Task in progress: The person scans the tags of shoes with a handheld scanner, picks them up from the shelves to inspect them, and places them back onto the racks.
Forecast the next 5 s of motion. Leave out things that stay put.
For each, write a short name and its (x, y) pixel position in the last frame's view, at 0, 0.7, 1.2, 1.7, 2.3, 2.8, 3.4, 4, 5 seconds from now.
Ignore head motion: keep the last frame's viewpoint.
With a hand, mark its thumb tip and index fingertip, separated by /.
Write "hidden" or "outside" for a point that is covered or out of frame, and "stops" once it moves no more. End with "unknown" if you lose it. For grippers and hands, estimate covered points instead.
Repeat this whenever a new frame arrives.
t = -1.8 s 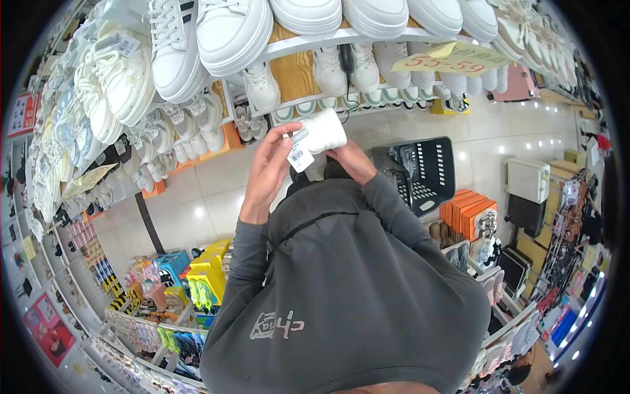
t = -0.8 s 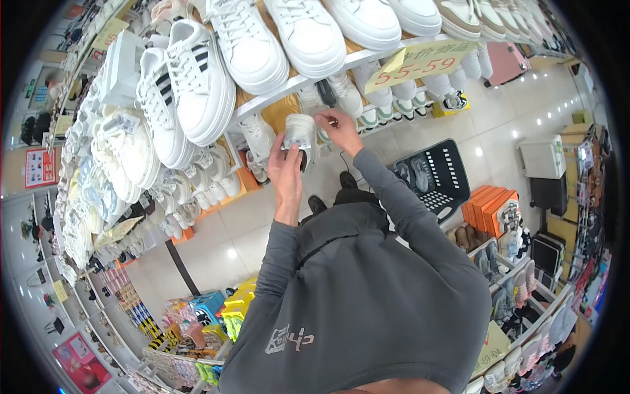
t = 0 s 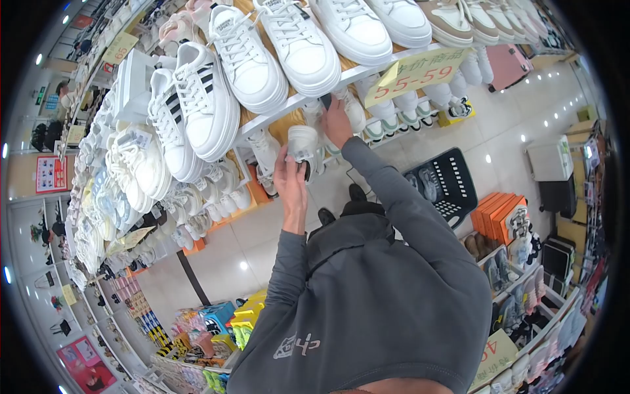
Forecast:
white sneaker with dark trim: (304, 148) (281, 174) (267, 196) (266, 199) (266, 199) (273, 192) (286, 164) (287, 152) (287, 150)
black handheld barcode scanner: (327, 100) (332, 163) (314, 204) (312, 206) (310, 207) (314, 199) (326, 132) (322, 97) (322, 103)
left hand: (288, 159)/(287, 148) (271, 195)/(268, 178) (261, 216)/(258, 200) (260, 219)/(258, 202) (259, 218)/(258, 202) (268, 211)/(262, 194) (281, 174)/(273, 160) (284, 165)/(272, 151) (283, 164)/(273, 149)
right hand: (323, 110)/(333, 95) (333, 185)/(334, 180) (321, 219)/(320, 206) (319, 224)/(318, 211) (316, 224)/(315, 211) (320, 216)/(317, 197) (326, 148)/(330, 144) (313, 95)/(314, 88) (314, 93)/(314, 82)

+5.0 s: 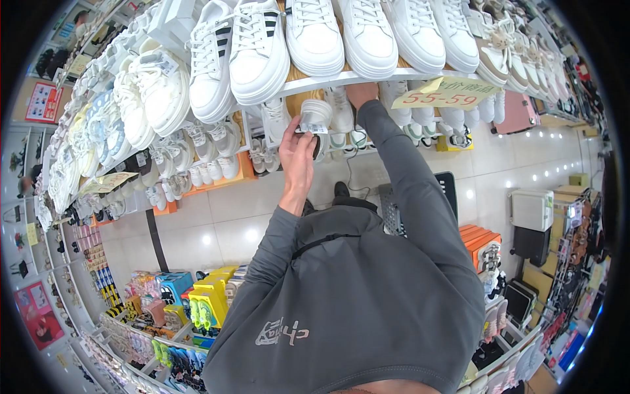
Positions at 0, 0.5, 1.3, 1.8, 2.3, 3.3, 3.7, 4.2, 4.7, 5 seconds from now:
white sneaker with dark trim: (316, 122) (315, 122) (324, 161) (316, 169) (312, 171) (308, 166) (305, 164) (310, 169) (308, 170) (307, 156)
left hand: (309, 134)/(300, 118) (309, 134)/(300, 119) (295, 175)/(289, 151) (319, 209)/(295, 174) (315, 205)/(297, 177) (300, 210)/(283, 178) (292, 210)/(281, 180) (280, 204)/(286, 187) (301, 200)/(301, 183) (308, 185)/(302, 167)
right hand: (346, 80)/(349, 71) (325, 104)/(325, 102) (340, 134)/(325, 135) (338, 129)/(316, 133) (344, 129)/(317, 134) (354, 130)/(325, 130) (349, 132)/(322, 133) (348, 133)/(323, 135) (331, 138)/(311, 142) (319, 160)/(314, 151)

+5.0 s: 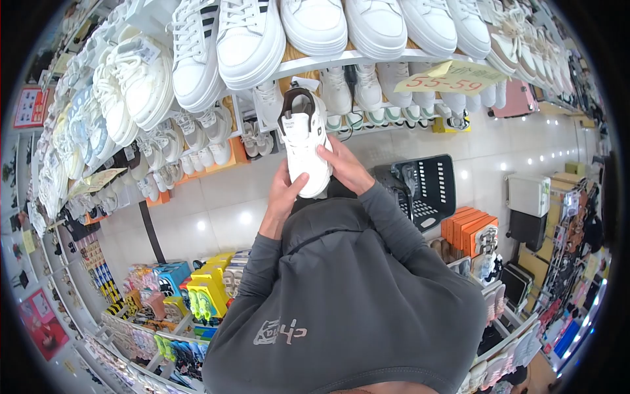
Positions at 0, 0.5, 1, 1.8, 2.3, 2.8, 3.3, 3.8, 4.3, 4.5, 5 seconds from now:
white sneaker with dark trim: (305, 142) (321, 142) (328, 145) (329, 111) (312, 99) (311, 99) (309, 99) (304, 98) (296, 102) stops
left hand: (307, 174)/(300, 154) (302, 143)/(277, 113) (314, 139)/(304, 126) (321, 98)/(309, 87) (308, 81)/(292, 75) (304, 82)/(289, 71) (298, 84)/(287, 70) (285, 128)/(278, 115) (278, 214)/(277, 212) (274, 233)/(276, 233) (270, 228)/(273, 229)
right hand: (319, 147)/(312, 137) (326, 151)/(319, 138) (333, 150)/(322, 142) (327, 131)/(323, 131) (312, 114)/(312, 115) (305, 114)/(314, 114) (303, 116)/(316, 116) (305, 118)/(316, 119) (346, 146)/(346, 144) (379, 157)/(384, 154) (406, 187)/(405, 196)

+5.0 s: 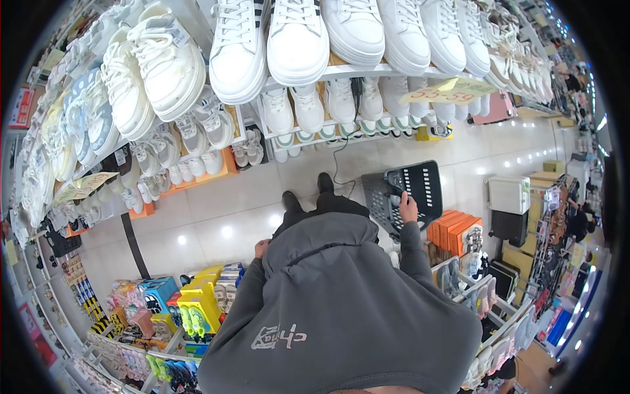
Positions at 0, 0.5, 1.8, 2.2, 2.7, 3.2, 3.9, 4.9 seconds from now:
black handheld barcode scanner: (356, 88) (356, 88) hidden hidden (352, 113) (303, 157) (269, 154) (209, 179)
black plastic shopping basket: (406, 198) (391, 202) (369, 204) (369, 204) (369, 204) (369, 204) (389, 190) (350, 207)
left hand: (269, 237)/(270, 239) (268, 235)/(269, 236) (258, 242)/(260, 241) (250, 223)/(252, 223) (309, 186)/(304, 168) (318, 179)/(316, 170) (283, 152)/(290, 154) (211, 184)/(220, 185)
right hand: (404, 191)/(402, 200) (380, 197)/(379, 204) (350, 69)/(359, 64) (349, 67)/(358, 63) (347, 129)/(363, 115) (320, 179)/(332, 155) (365, 190)/(366, 198) (338, 198)/(341, 199)

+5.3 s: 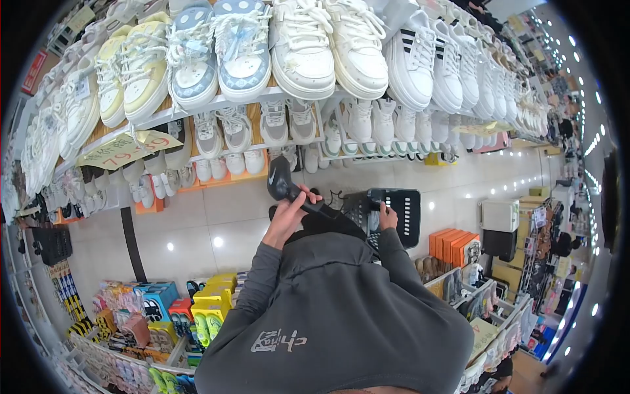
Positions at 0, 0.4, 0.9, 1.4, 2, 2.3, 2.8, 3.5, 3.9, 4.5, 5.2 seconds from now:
black handheld barcode scanner: (285, 183) (274, 171) (276, 163) (286, 159) (244, 164) (224, 173) (214, 185) (230, 160) (236, 142) (285, 128) (296, 114)
black plastic shopping basket: (388, 218) (387, 217) (389, 215) (379, 217) (361, 217) (353, 219) (344, 218) (358, 214) stops
left hand: (304, 192)/(307, 191) (290, 179)/(298, 182) (297, 165)/(300, 171) (305, 166)/(307, 172) (255, 175)/(258, 181) (229, 188)/(232, 193) (217, 201)/(221, 205) (234, 171)/(244, 176) (244, 151)/(254, 153) (263, 124)/(259, 118) (284, 114)/(271, 96)
right hand: (382, 202)/(384, 206) (382, 201)/(383, 204) (379, 200)/(381, 202) (364, 199)/(367, 201) (336, 205)/(342, 206) (327, 210)/(333, 211) (315, 215)/(321, 215) (281, 184)/(287, 175) (243, 175)/(252, 159) (273, 155)/(283, 158) (288, 119)/(298, 125)

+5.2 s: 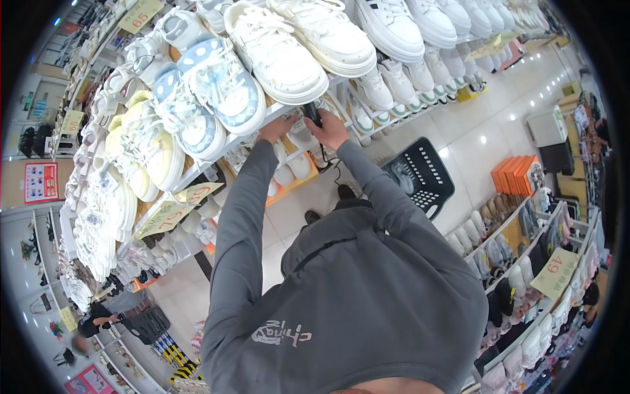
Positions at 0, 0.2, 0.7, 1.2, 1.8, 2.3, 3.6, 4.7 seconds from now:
black handheld barcode scanner: (312, 112) (304, 112) (297, 109) (300, 111) (301, 113) (301, 115) stops
grey and white sneaker: (260, 148) (260, 148) (260, 148) (260, 148) (260, 148) (260, 148) (267, 153) (270, 179)
left hand: (301, 118)/(282, 105) (298, 119)/(282, 106) (295, 119)/(280, 107) (297, 135)/(278, 120) (300, 189)/(290, 178) (291, 198)/(284, 189) (256, 135)/(248, 132) (254, 175)/(246, 171)
right hand: (305, 121)/(317, 122) (296, 114)/(308, 112) (291, 112)/(304, 112) (298, 119)/(306, 104) (297, 117)/(305, 104) (296, 119)/(306, 104) (275, 155)/(277, 158) (286, 157)/(276, 165)

